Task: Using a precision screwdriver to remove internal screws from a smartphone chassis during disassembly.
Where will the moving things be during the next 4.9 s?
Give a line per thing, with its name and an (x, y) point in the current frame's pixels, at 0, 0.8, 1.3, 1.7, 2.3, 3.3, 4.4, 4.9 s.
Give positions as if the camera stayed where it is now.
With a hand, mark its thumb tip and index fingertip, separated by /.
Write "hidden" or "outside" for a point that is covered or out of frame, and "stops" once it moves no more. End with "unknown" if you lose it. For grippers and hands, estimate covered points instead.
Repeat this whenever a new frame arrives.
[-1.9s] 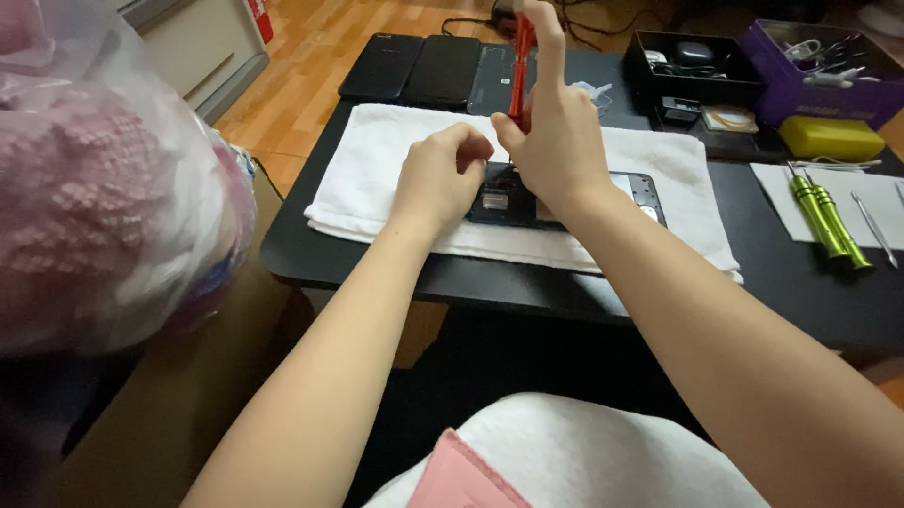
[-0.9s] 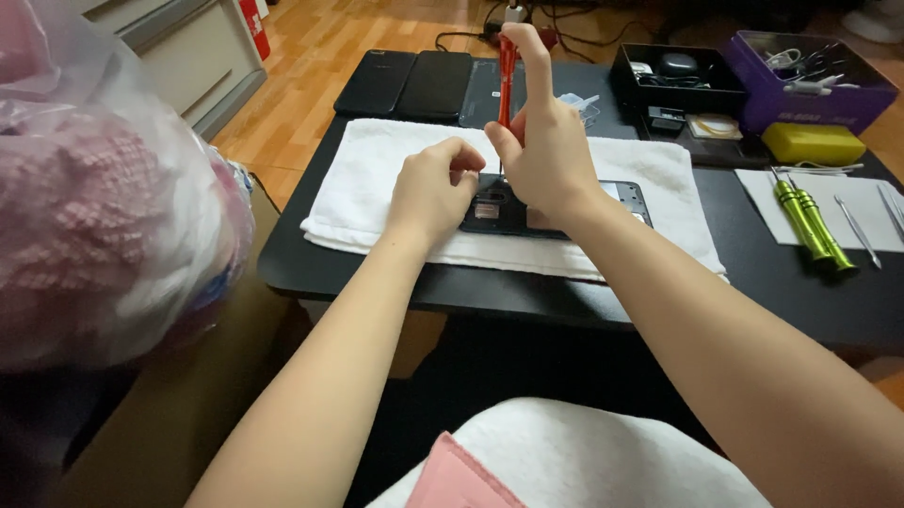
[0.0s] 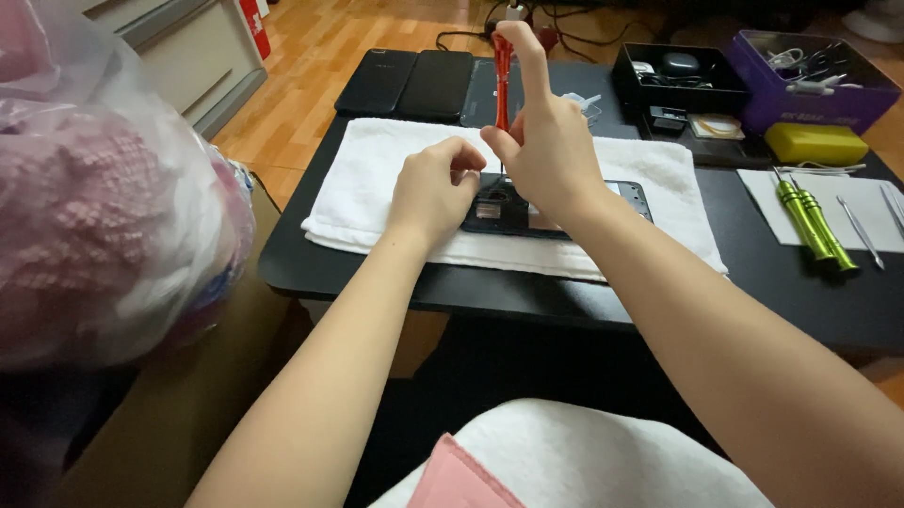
right hand: (493, 134)/(503, 29) (511, 132)/(518, 24) (493, 131)/(508, 32) (496, 132)/(517, 27) (494, 134)/(501, 32) (496, 139)/(508, 29) (498, 134)/(510, 25) (488, 141)/(509, 27)

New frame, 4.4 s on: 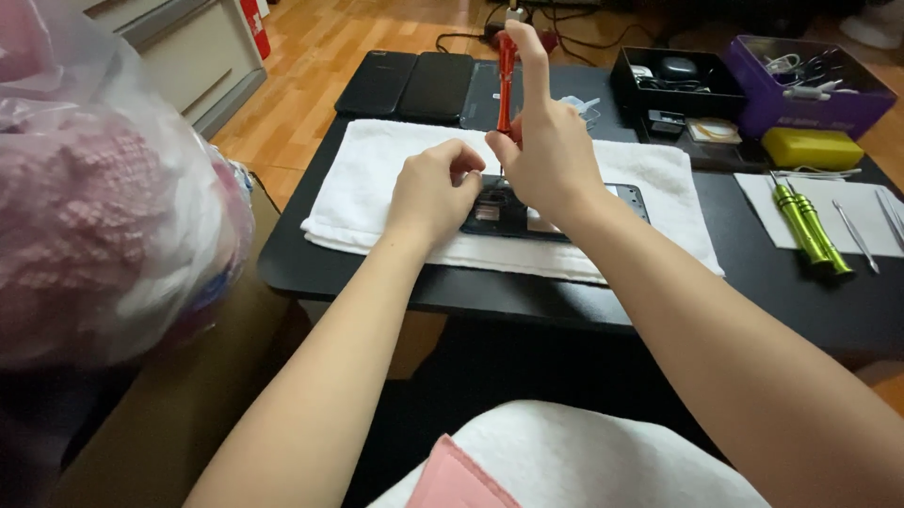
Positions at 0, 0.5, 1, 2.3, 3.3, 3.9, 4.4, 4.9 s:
right hand: (499, 137)/(512, 30) (490, 144)/(511, 31) (505, 134)/(510, 29) (489, 139)/(531, 32) (498, 142)/(534, 32) (494, 142)/(541, 28) (504, 144)/(532, 23) (503, 142)/(530, 23)

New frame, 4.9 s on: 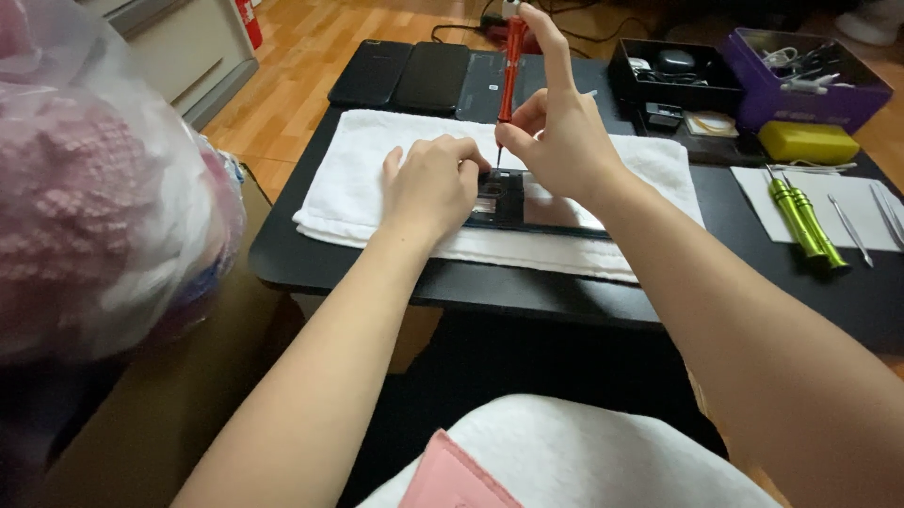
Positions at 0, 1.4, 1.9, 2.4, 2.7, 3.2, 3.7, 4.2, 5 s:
red precision screwdriver: (508, 85) (548, 98) (551, 102) (544, 95) (510, 96) (513, 92) (513, 91) (534, 99) (559, 108)
right hand: (499, 133)/(528, 9) (526, 131)/(588, 35) (528, 130)/(594, 47) (519, 129)/(579, 33) (489, 124)/(520, 30) (517, 123)/(527, 23) (501, 127)/(529, 20) (512, 131)/(566, 35) (533, 130)/(596, 57)

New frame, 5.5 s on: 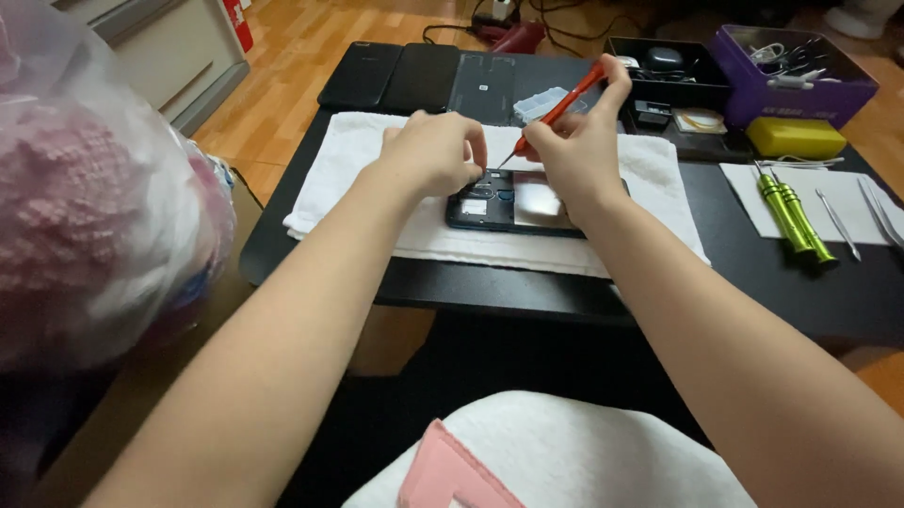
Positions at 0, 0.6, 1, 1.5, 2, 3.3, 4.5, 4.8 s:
red precision screwdriver: (558, 109) (554, 116) (555, 118) (558, 120) (559, 118) (560, 122) (625, 125) (631, 127)
left hand: (479, 166)/(484, 173) (471, 159)/(484, 166) (473, 156)/(482, 165) (479, 180)/(492, 177) (479, 182)/(494, 174) (469, 202)/(483, 181) (546, 126)/(546, 131) (548, 122)/(551, 115)
right hand: (534, 130)/(595, 59) (535, 134)/(592, 69) (536, 137)/(592, 72) (539, 138)/(595, 75) (541, 138)/(597, 75) (542, 140)/(599, 76) (602, 123)/(688, 87) (605, 125)/(700, 88)

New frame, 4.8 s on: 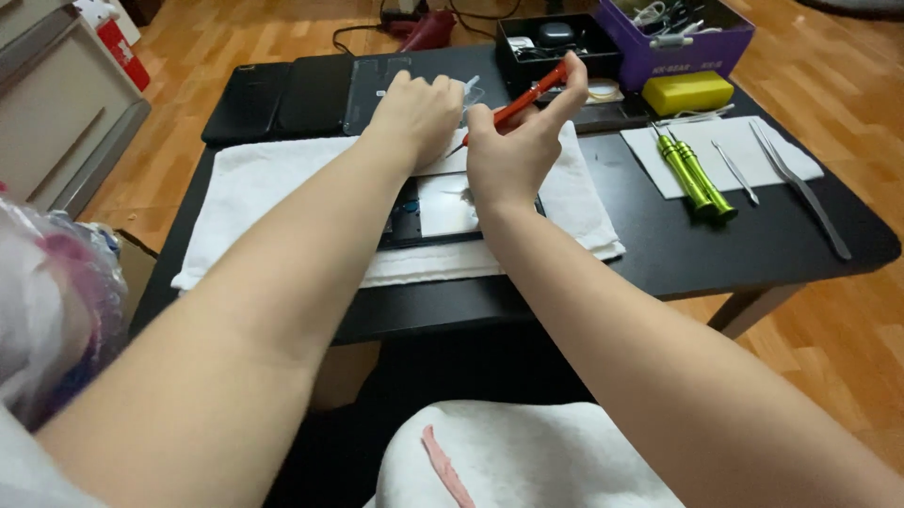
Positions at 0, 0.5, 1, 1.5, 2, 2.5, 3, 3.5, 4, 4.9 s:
red precision screwdriver: (511, 109) (507, 110) (506, 107) (500, 106) (471, 108) (409, 115) (415, 119) (425, 115) (363, 115) (308, 117)
left hand: (446, 113)/(449, 106) (452, 126)/(457, 108) (449, 126)/(452, 115) (437, 118)/(444, 113) (371, 111)/(393, 92) (340, 178)/(365, 175) (340, 175)/(363, 172) (325, 186)/(353, 165) (331, 187)/(353, 165) (334, 169)/(351, 162)
right hand: (486, 112)/(567, 59) (482, 115)/(560, 56) (478, 114)/(552, 53) (474, 117)/(546, 45) (455, 122)/(518, 42) (383, 141)/(428, 53) (390, 135)/(436, 59) (405, 124)/(455, 63) (352, 130)/(376, 53) (315, 134)/(277, 47)

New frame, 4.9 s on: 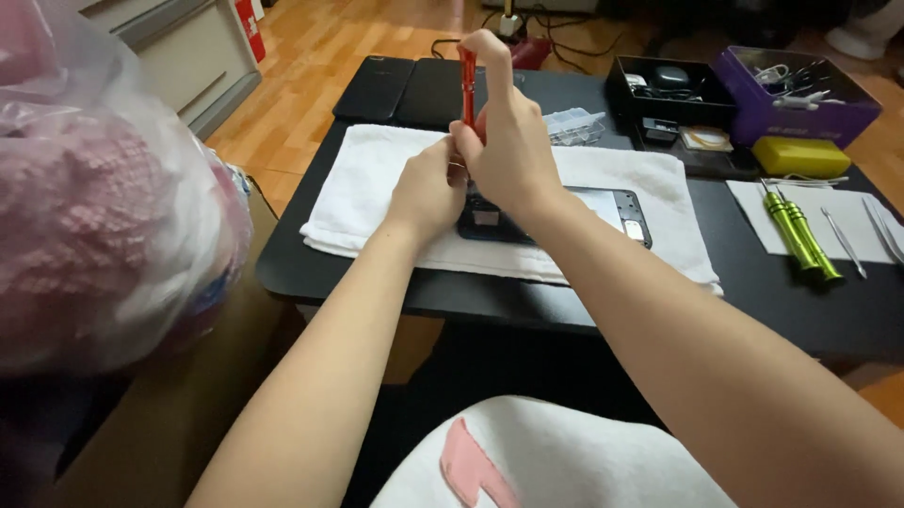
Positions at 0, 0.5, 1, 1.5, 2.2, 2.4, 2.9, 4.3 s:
left hand: (461, 163)/(475, 160) (458, 174)/(474, 165) (460, 170)/(479, 166) (457, 171)/(472, 164) (454, 175)/(473, 143) (452, 177)/(473, 160) (453, 175)/(475, 154) (479, 147)/(482, 166)
right hand: (465, 128)/(466, 46) (468, 129)/(469, 47) (480, 137)/(489, 42) (469, 133)/(469, 39) stops

